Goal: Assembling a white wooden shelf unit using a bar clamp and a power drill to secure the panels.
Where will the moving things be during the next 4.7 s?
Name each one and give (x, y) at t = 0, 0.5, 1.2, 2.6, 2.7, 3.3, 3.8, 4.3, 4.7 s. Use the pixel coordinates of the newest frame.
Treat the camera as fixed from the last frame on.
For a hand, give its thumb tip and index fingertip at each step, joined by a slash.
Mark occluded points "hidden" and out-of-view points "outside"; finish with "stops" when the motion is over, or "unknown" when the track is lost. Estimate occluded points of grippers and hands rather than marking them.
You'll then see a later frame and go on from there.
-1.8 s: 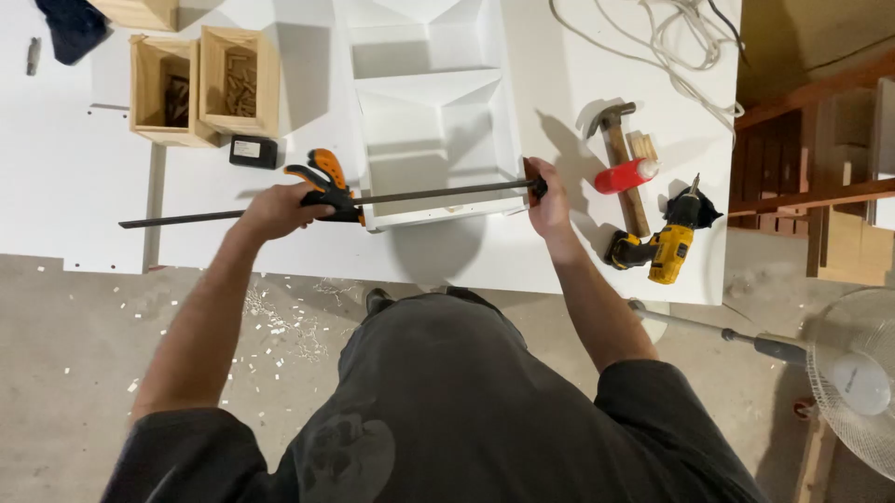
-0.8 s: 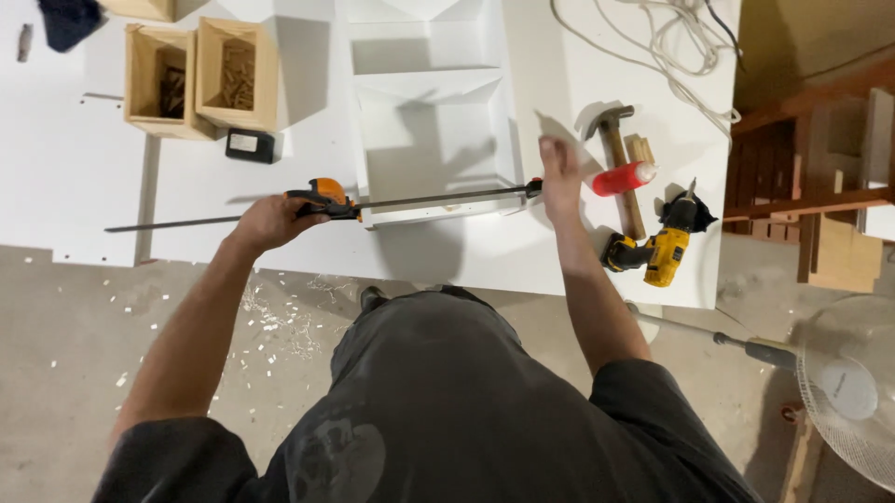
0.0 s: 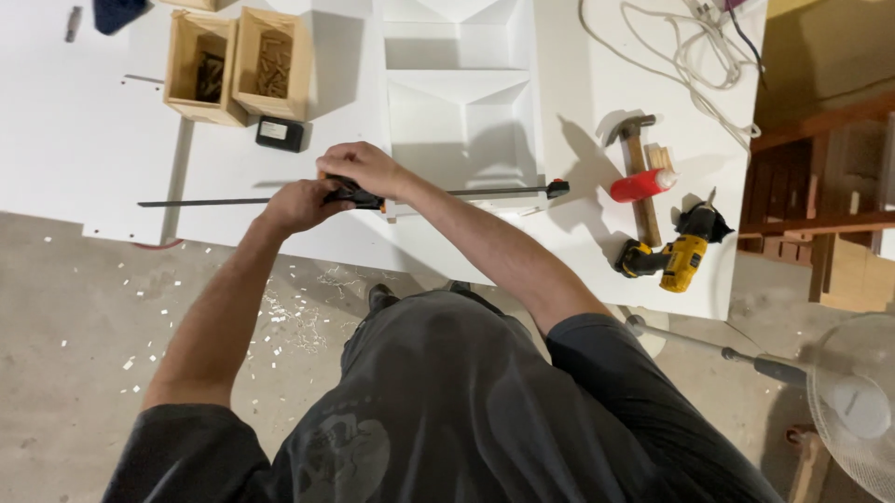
white panel with drilled holes: (136, 159) (136, 159) (136, 159) (136, 159) (136, 159) (136, 159) (122, 156) (34, 55) (369, 233)
left hand: (351, 206)/(337, 200) (351, 206)/(330, 199) (353, 206)/(333, 200) (350, 207)/(334, 181) (351, 224)/(350, 222) (202, 277)/(205, 280) (115, 217)/(116, 223) (113, 200)/(76, 184) (337, 282)/(345, 244)
right hand: (315, 161)/(319, 176) (322, 149)/(333, 178) (327, 147)/(337, 181) (474, 212)/(475, 220) (474, 233)/(475, 251) (351, 289)/(344, 292) (263, 258)/(267, 269) (147, 223)/(185, 153) (381, 276)/(397, 269)

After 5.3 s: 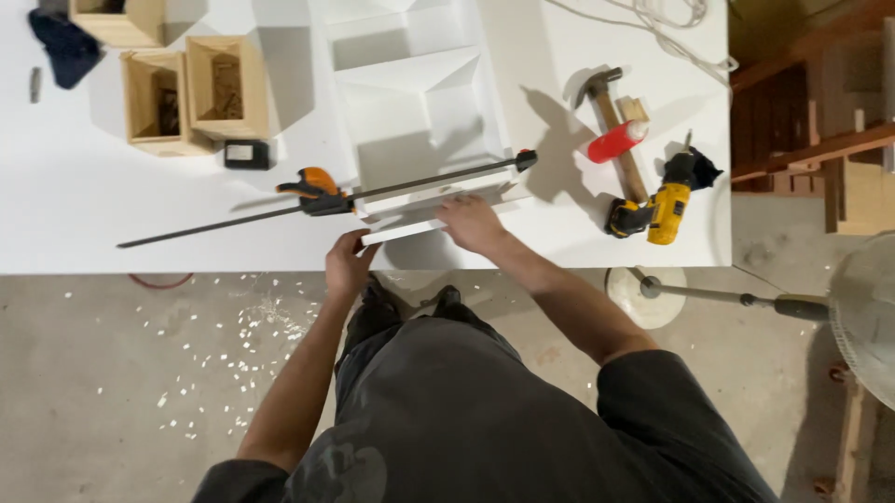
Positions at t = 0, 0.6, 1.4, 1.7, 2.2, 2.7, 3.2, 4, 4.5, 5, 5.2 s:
white panel with drilled holes: (436, 222) (443, 213) (439, 211) (440, 209) stops
black screw: hidden hidden hidden hidden hidden hidden hidden hidden (146, 131) (398, 190) (490, 211)
bunch of black screws: hidden hidden hidden hidden hidden hidden hidden (117, 86) (141, 122) (254, 151) (322, 204)
left hand: (377, 244)/(365, 231) (373, 236)/(358, 226) (371, 233)/(362, 230) (373, 231)/(359, 222) (338, 258)/(324, 246) (165, 134)/(165, 133) (193, 126)/(191, 135) (116, 101)/(119, 86) (148, 127)/(149, 104) (253, 160)/(260, 138) (317, 203)/(330, 183)
right hand: (442, 232)/(442, 221) (506, 215)/(529, 199) (494, 202)/(506, 193) (502, 206)/(516, 190) (437, 260)/(433, 265) (234, 265)/(236, 268) (113, 220)/(114, 220) (135, 186)/(143, 183) (132, 137)/(144, 130) (341, 187)/(344, 182) (491, 219)/(502, 218)

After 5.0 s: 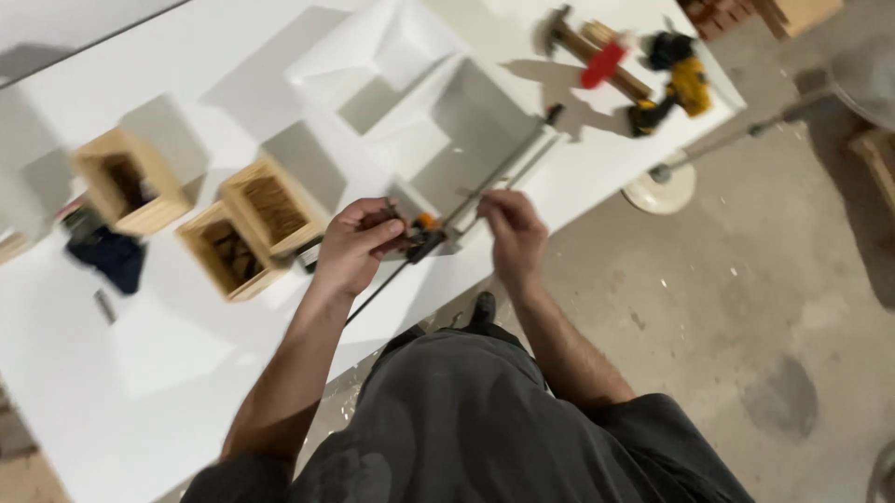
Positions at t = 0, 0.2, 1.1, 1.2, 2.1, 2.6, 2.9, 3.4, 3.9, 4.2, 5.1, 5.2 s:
black screw: (497, 188) (571, 164) (553, 153) (553, 155) (561, 158) stops
black screw: hidden hidden hidden hidden (551, 205) (474, 251) (465, 252) (463, 253) hidden hidden hidden hidden
black screw: hidden hidden hidden hidden (534, 213) (496, 215) (483, 233) (475, 266) (489, 260) (513, 249) (544, 168) (543, 167)
bunch of black screws: (393, 218) (466, 229) (518, 225) (518, 224) (528, 195) (480, 193) (468, 211) (466, 251) (479, 241) (506, 237) (507, 210) (508, 208)
left hand: (398, 225)/(391, 206) (462, 231)/(462, 209) (521, 228)/(515, 216) (521, 226)/(515, 214) (536, 203)/(523, 193) (487, 204)/(472, 191) (473, 222)/(461, 210) (470, 258)/(463, 244) (485, 251)/(474, 243) (514, 249)/(500, 238) (518, 216)/(503, 213) (519, 214)/(503, 211)
right hand: (485, 202)/(487, 195) (576, 170)/(582, 164) (563, 154)/(555, 163) (567, 151)/(550, 167) (562, 207)/(561, 202) (480, 260)/(483, 255) (469, 260)/(472, 257) (477, 249)/(462, 270) (489, 265)/(498, 253) (520, 252)/(520, 249) (550, 173)/(548, 175) (550, 171)/(544, 177)

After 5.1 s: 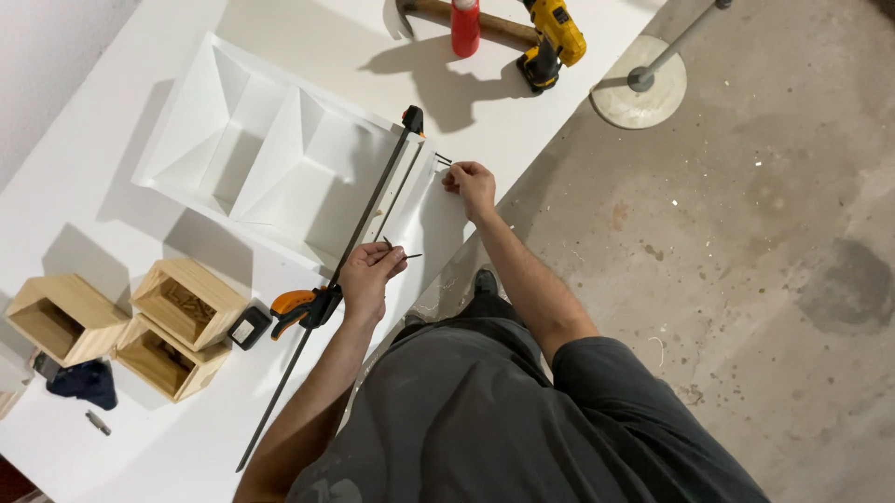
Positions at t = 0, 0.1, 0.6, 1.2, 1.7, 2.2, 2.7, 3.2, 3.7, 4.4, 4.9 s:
white panel with drilled holes: (411, 203) (411, 203) (411, 203) (411, 203) (411, 203) (411, 203) (411, 203) (411, 203) (411, 203) (412, 245) (407, 253)
black screw: (445, 163) (444, 162) (444, 163) (477, 197) stops
black screw: (414, 256) (413, 253) (405, 252) (388, 277) (377, 295) (386, 287) (393, 285) (383, 294) (390, 304) stops
bunch of black screws: (389, 245) (388, 243) (381, 244) (373, 255) hidden hidden hidden hidden hidden hidden hidden
left hand: (400, 248)/(388, 247) (401, 247)/(387, 245) (393, 246)/(381, 245) (388, 259)/(379, 258) (93, 341)/(86, 339) (98, 383)/(89, 379) (144, 346)/(136, 347) (321, 318)/(307, 322) (364, 130)/(366, 117) (404, 163)/(419, 152) (452, 208)/(475, 158)
right hand: (452, 169)/(452, 169) (450, 166)/(448, 173) (454, 157)/(448, 174) (426, 254)/(427, 251) (392, 299)/(388, 298) (397, 281)/(401, 277) (407, 274)/(408, 286) (393, 287)/(394, 299) (457, 202)/(472, 182) (446, 204)/(454, 175) (447, 214)/(461, 183)

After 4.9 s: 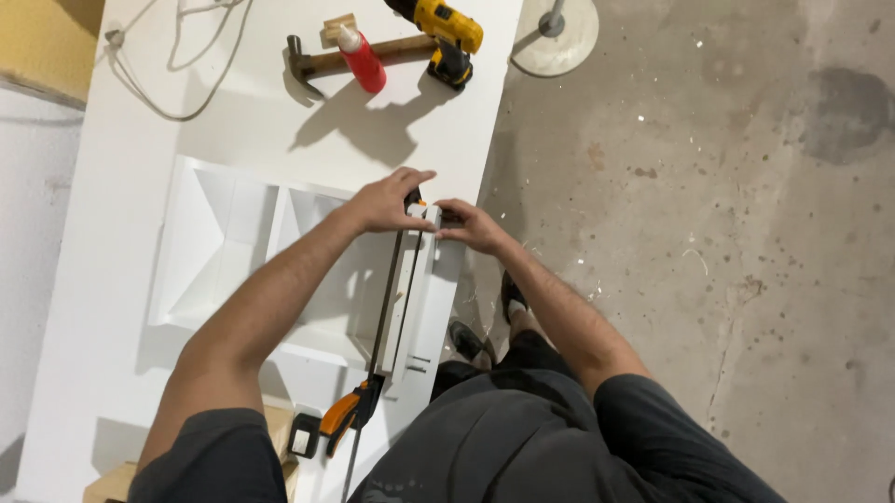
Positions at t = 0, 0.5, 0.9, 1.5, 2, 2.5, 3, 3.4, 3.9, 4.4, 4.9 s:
white panel with drilled holes: (415, 293) (418, 283) (420, 272) (422, 279) (423, 280) (423, 283) (423, 277) stops
yellow cordless drill: (446, 27) (446, 27) (465, 50) (544, 251) (541, 246) (544, 236) stops
left hand: (435, 232)/(434, 174) (429, 231)/(428, 208) stops
right hand: (435, 237)/(434, 202) (461, 78)/(480, 45) (444, 64)/(455, 64) (509, 263)/(517, 282) (510, 258)/(520, 277) (516, 252)/(527, 271) (516, 246)/(530, 269) stops

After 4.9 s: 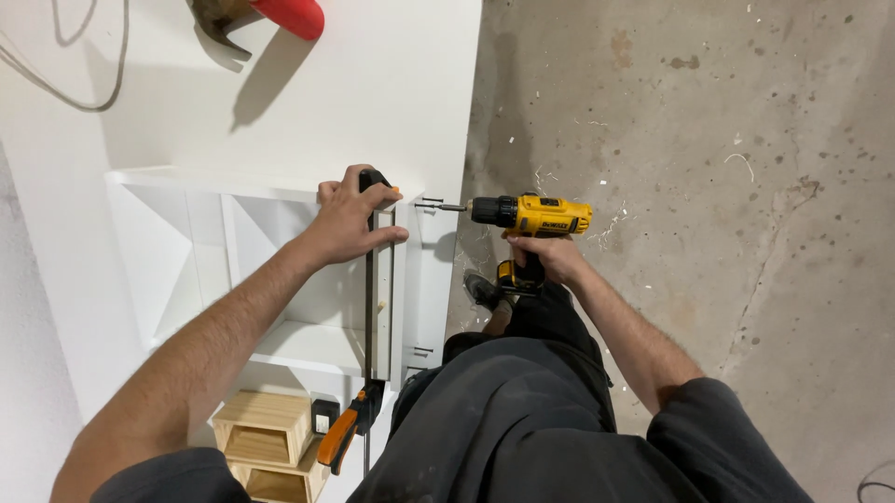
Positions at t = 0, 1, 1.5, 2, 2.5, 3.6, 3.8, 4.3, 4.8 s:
yellow cordless drill: (541, 218) (538, 215) (536, 217) (535, 221) (557, 275) (518, 369) stops
left hand: (409, 236)/(396, 199) (408, 236)/(395, 199) (410, 235)/(394, 198) (409, 239)/(394, 198) (410, 279)/(421, 235) (386, 380)/(410, 371) stops
right hand: (504, 237)/(523, 267) (502, 237)/(518, 261) (503, 237)/(518, 262) (512, 233)/(519, 225) (534, 298)/(535, 301) (487, 385)/(498, 404) (487, 386)/(498, 404) (492, 385)/(508, 405) (494, 383)/(507, 404)

